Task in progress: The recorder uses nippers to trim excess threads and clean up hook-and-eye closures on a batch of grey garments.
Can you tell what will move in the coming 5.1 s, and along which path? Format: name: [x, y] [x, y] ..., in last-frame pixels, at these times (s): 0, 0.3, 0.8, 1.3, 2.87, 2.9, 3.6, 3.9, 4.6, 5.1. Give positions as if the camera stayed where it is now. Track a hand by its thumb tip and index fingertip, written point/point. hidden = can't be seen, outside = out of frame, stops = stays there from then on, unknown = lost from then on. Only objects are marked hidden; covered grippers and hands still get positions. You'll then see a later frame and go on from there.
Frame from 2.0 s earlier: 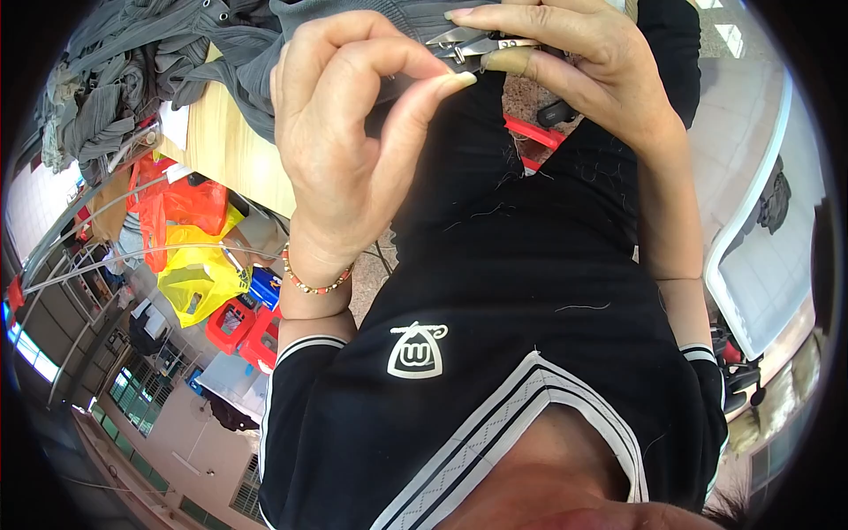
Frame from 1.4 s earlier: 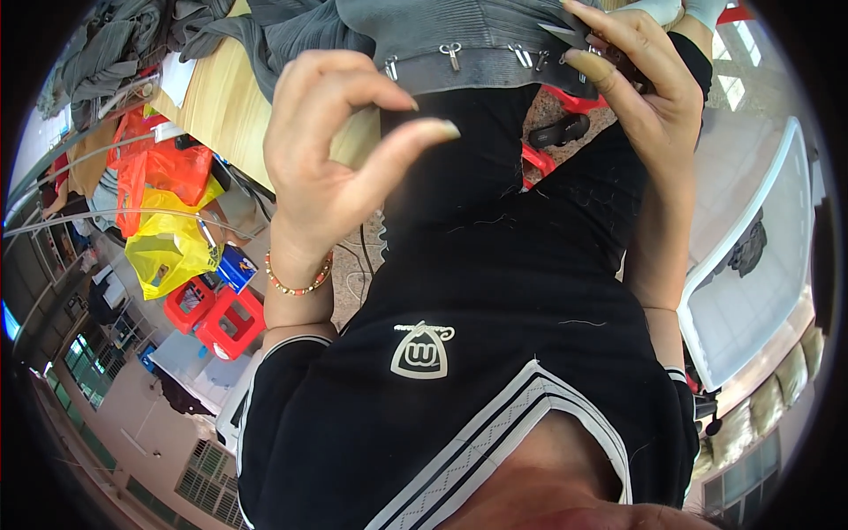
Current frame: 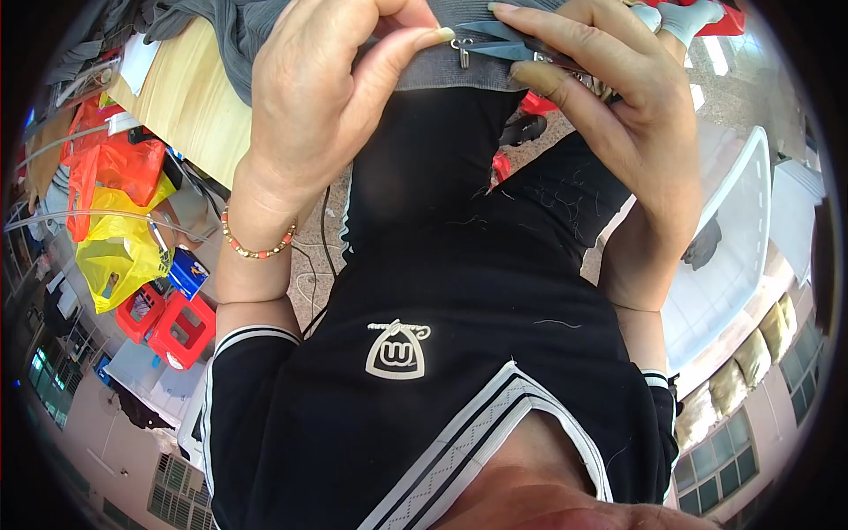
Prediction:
metal thread nippers: [541, 54] [535, 49] [527, 44] [525, 38] [521, 25] [516, 24] [461, 23] [460, 21] [605, 95] [651, 47]
grey ribbed garment with hook closures: [450, 24] [454, 13] [454, 16] [451, 20] [429, 30] [425, 31] [412, 41] [414, 45] [467, 16] [453, 3]
left hand: [416, 34]/[408, 21] [419, 27]/[409, 16] [415, 24]/[408, 10] [412, 28]/[408, 12] [390, 29]/[375, 17] [386, 30]/[371, 16] [377, 23]/[358, 2] [373, 21]/[352, 2] [382, 50]/[397, 20] [354, 23]/[384, 4]
right hand: [523, 82]/[504, 7] [520, 78]/[499, 10] [519, 75]/[479, 8] [519, 71]/[476, 13] [508, 66]/[468, 3] [508, 67]/[467, 3] [472, 53]/[432, 3] [469, 53]/[430, 6] [593, 92]/[589, 62] [626, 50]/[620, 47]

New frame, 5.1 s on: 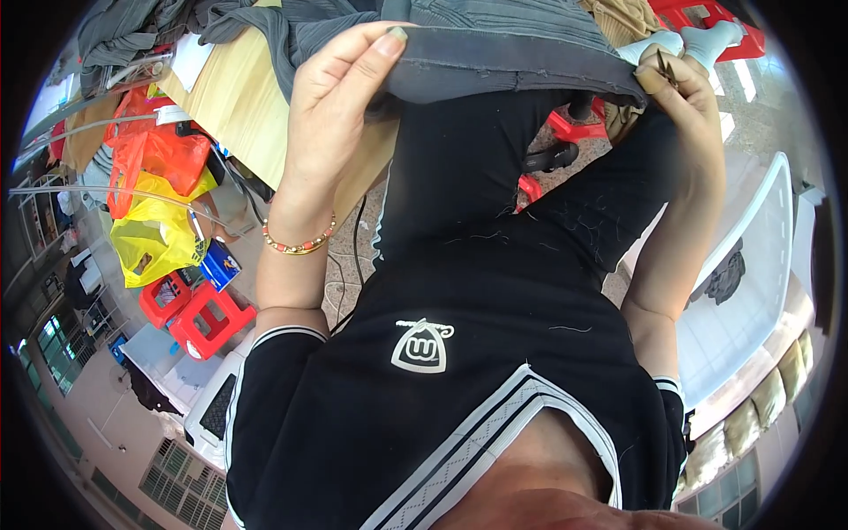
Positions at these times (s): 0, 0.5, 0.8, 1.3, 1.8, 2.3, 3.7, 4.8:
metal thread nippers: [666, 73] [651, 63] [648, 62] [518, 66] [511, 72] [507, 73] [569, 108] [623, 85]
grey ribbed garment with hook closures: [484, 33] [488, 45] [479, 40] [450, 34] [446, 39] [440, 43] [500, 37] [491, 37]
left hand: [396, 49]/[423, 33] [363, 43]/[375, 23] [355, 40]/[383, 19] [368, 36]/[401, 7] [369, 55]/[384, 20] [363, 57]/[374, 16] [404, 20]/[411, 2] [381, 28]/[379, 17]
right hand: [644, 77]/[639, 75] [632, 65]/[624, 53] [626, 76]/[629, 32] [500, 90]/[478, 23] [490, 99]/[474, 30] [483, 100]/[465, 35] [537, 127]/[551, 60] [581, 91]/[602, 47]

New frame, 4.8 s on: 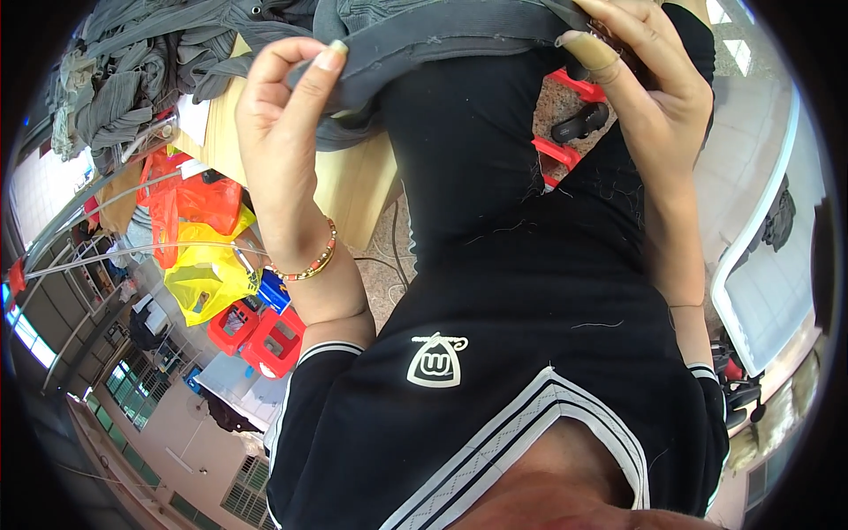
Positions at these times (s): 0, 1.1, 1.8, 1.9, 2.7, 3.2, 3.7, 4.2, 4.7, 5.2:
metal thread nippers: [599, 29] [531, 43] [587, 15] [610, 16] [599, 42] [568, 69] [555, 88] [550, 85] [575, 32] [597, 28]
grey ribbed garment with hook closures: [437, 24] [449, 26] [451, 30] [455, 27] [497, 31] [440, 28] [445, 26] [451, 23] [433, 31] [506, 19]
left hand: [331, 54]/[327, 42] [401, 38]/[405, 9] [377, 51]/[383, 25] [361, 58]/[369, 35] [440, 45]/[429, 6] [359, 54]/[353, 29] [427, 82]/[388, 47] [429, 83]/[390, 48] [351, 68]/[346, 46] [475, 48]/[479, 12]
right hand: [556, 50]/outside [535, 72]/[491, 7] [553, 36]/outside [562, 40]/outside [557, 64]/[558, 4] [538, 92]/[529, 21] [527, 111]/[522, 42] [528, 104]/[519, 44] [556, 58]/outside [576, 47]/[570, 3]

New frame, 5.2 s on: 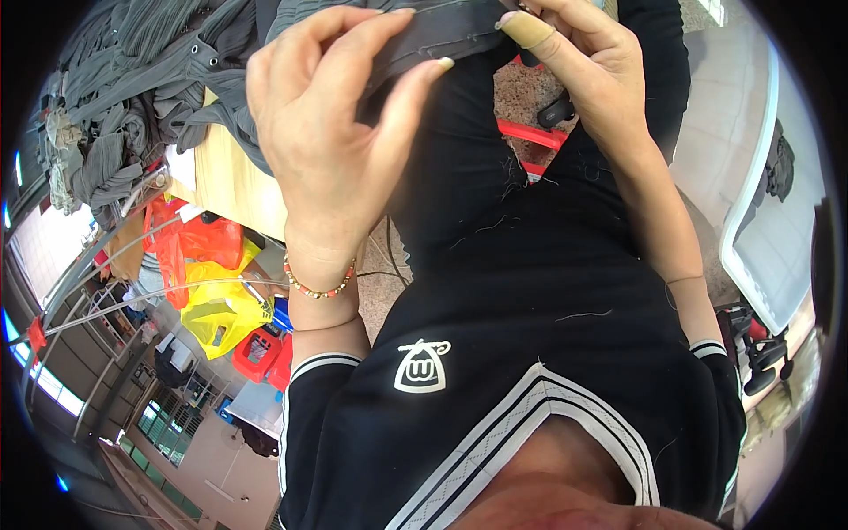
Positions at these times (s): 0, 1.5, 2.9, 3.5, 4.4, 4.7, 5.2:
metal thread nippers: [527, 9] outside [563, 41] [553, 38] [556, 31] [549, 44] [521, 100]
grey ribbed garment with hook closures: [431, 26] [353, 20] [388, 31] [401, 30] [403, 19] [367, 47] [397, 14]
left hand: [408, 63]/[400, 27] [297, 122]/[281, 99] [286, 105]/[289, 76] [332, 72]/[322, 47] [339, 82]/[335, 53] [308, 139]/[301, 116] [402, 70]/[394, 40]
right hand: [510, 35]/outside outside [538, 55]/[526, 14] [528, 59]/[517, 11] [536, 47]/[527, 3] [526, 64]/[513, 15] [511, 118]/[484, 80]

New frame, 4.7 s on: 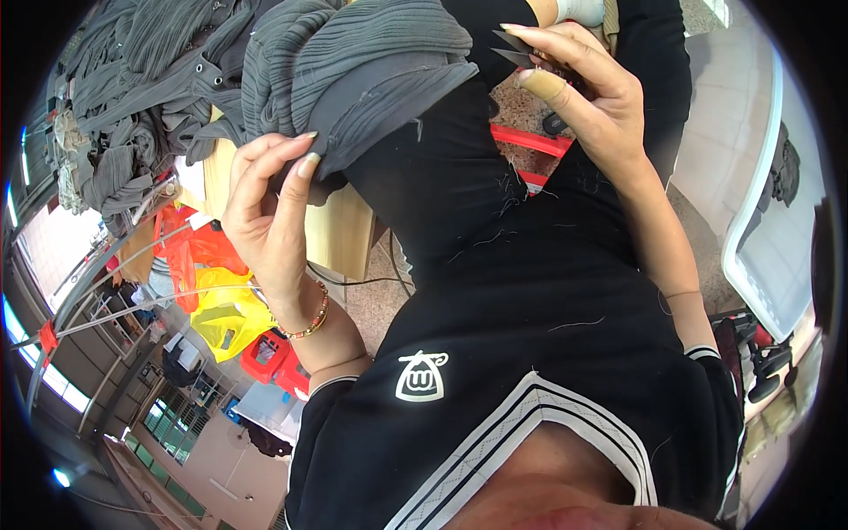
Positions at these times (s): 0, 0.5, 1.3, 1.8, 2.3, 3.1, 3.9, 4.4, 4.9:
metal thread nippers: [543, 62] [514, 121] [515, 81] [494, 78] [495, 77] [494, 80] [456, 108] [447, 106] [456, 105]
grey ribbed garment with hook closures: [364, 69] [388, 42] [384, 54] [385, 58] [383, 69] [364, 81] stops
left hand: [310, 160]/[302, 139] [394, 98]/[385, 70] [396, 130]/[429, 101] [400, 130]/[429, 104] [403, 134]/[430, 107] [368, 120]/[351, 110] [373, 122]/[353, 119] [381, 118]/[346, 107] [370, 121]/[356, 115]
right hand: [521, 83]/[506, 34] [505, 138]/[477, 103] [504, 111]/[480, 55] [479, 103]/[458, 53] [486, 104]/[461, 54] [482, 108]/[453, 55] [456, 121]/[406, 76] [445, 118]/[399, 76] [454, 116]/[417, 72]

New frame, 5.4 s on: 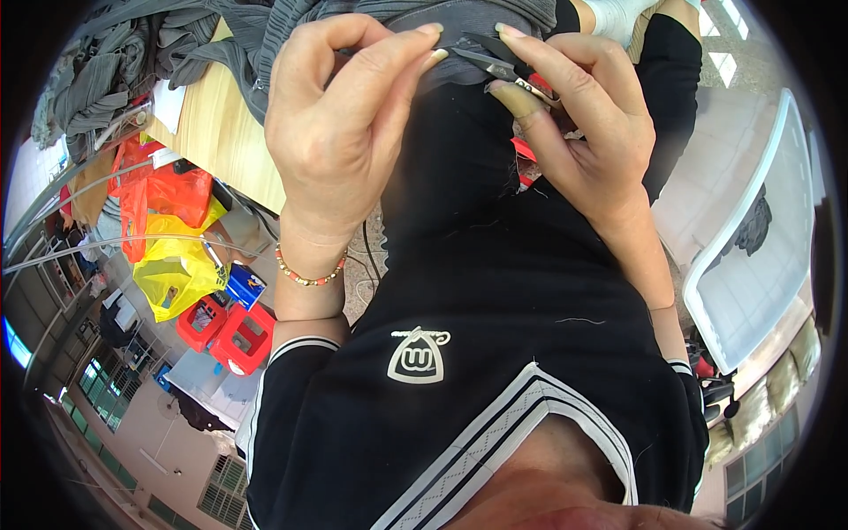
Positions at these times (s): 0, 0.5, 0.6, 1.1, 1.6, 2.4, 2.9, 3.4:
metal thread nippers: [519, 77] [519, 74] [516, 73] [528, 72] [511, 75] [531, 81] [494, 72] [582, 81]
grey ribbed garment with hook closures: [437, 19] [438, 22] [441, 22] [438, 24] [432, 23] [398, 50] [401, 35] [359, 27]
left hand: [420, 61]/[423, 36] [422, 59]/[421, 43] [423, 57]/[420, 42] [418, 56]/[419, 42] [417, 55]/[416, 40] [373, 109]/[357, 95] [405, 89]/[379, 55] [251, 51]/[227, 54]
right hand: [504, 86]/[501, 31] [498, 92]/[494, 32] [497, 90]/[491, 32] [505, 91]/[502, 35] [493, 91]/[483, 33] [506, 98]/[502, 48] [492, 87]/[462, 45] [551, 98]/[551, 44]

